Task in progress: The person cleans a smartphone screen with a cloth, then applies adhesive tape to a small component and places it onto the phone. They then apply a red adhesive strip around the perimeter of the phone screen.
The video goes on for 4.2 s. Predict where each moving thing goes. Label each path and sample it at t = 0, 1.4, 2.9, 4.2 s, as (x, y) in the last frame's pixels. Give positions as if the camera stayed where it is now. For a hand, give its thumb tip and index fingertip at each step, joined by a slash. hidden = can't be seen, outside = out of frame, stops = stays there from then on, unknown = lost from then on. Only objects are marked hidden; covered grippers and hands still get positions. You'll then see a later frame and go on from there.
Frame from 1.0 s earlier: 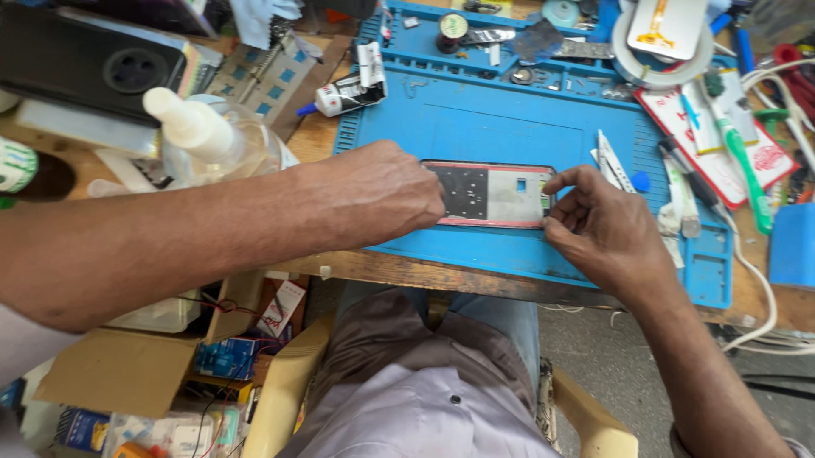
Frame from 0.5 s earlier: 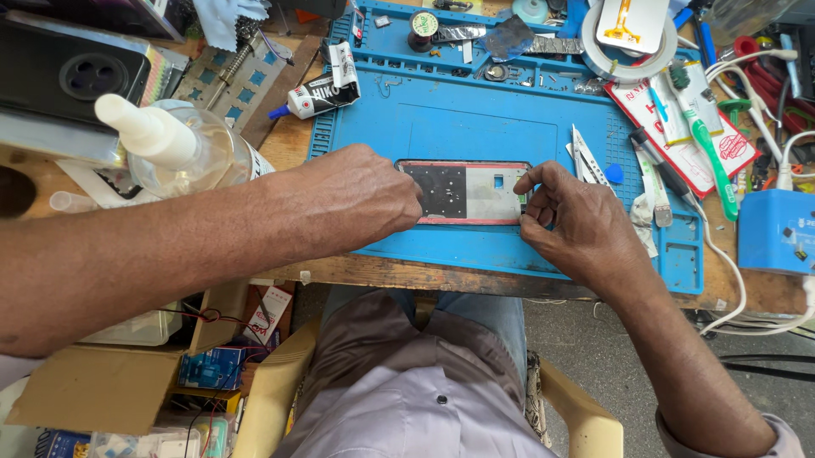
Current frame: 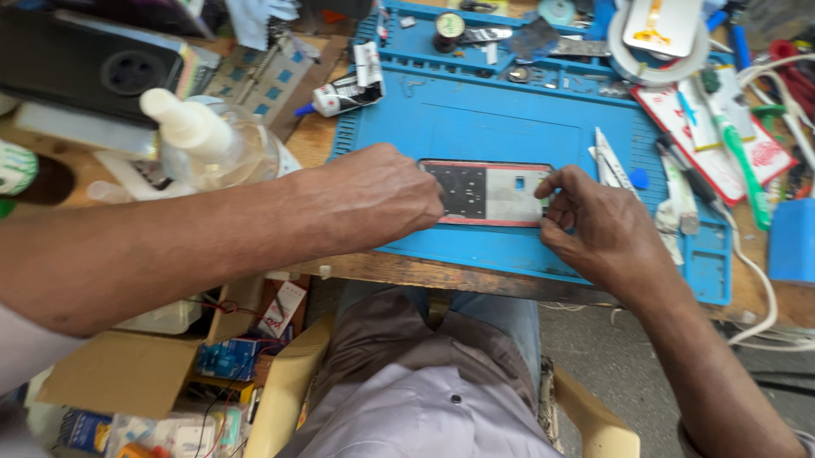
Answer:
smartphone frame with red adhesive edging: (485, 193) (477, 196) (494, 194) (497, 207)
left hand: (410, 213)/(396, 213) (386, 217)/(385, 217) (407, 212)/(402, 213) (438, 194)/(438, 198)
right hand: (547, 229)/(547, 196) (543, 224)/(562, 200) (436, 216)/(452, 202) (604, 207)/(597, 179)

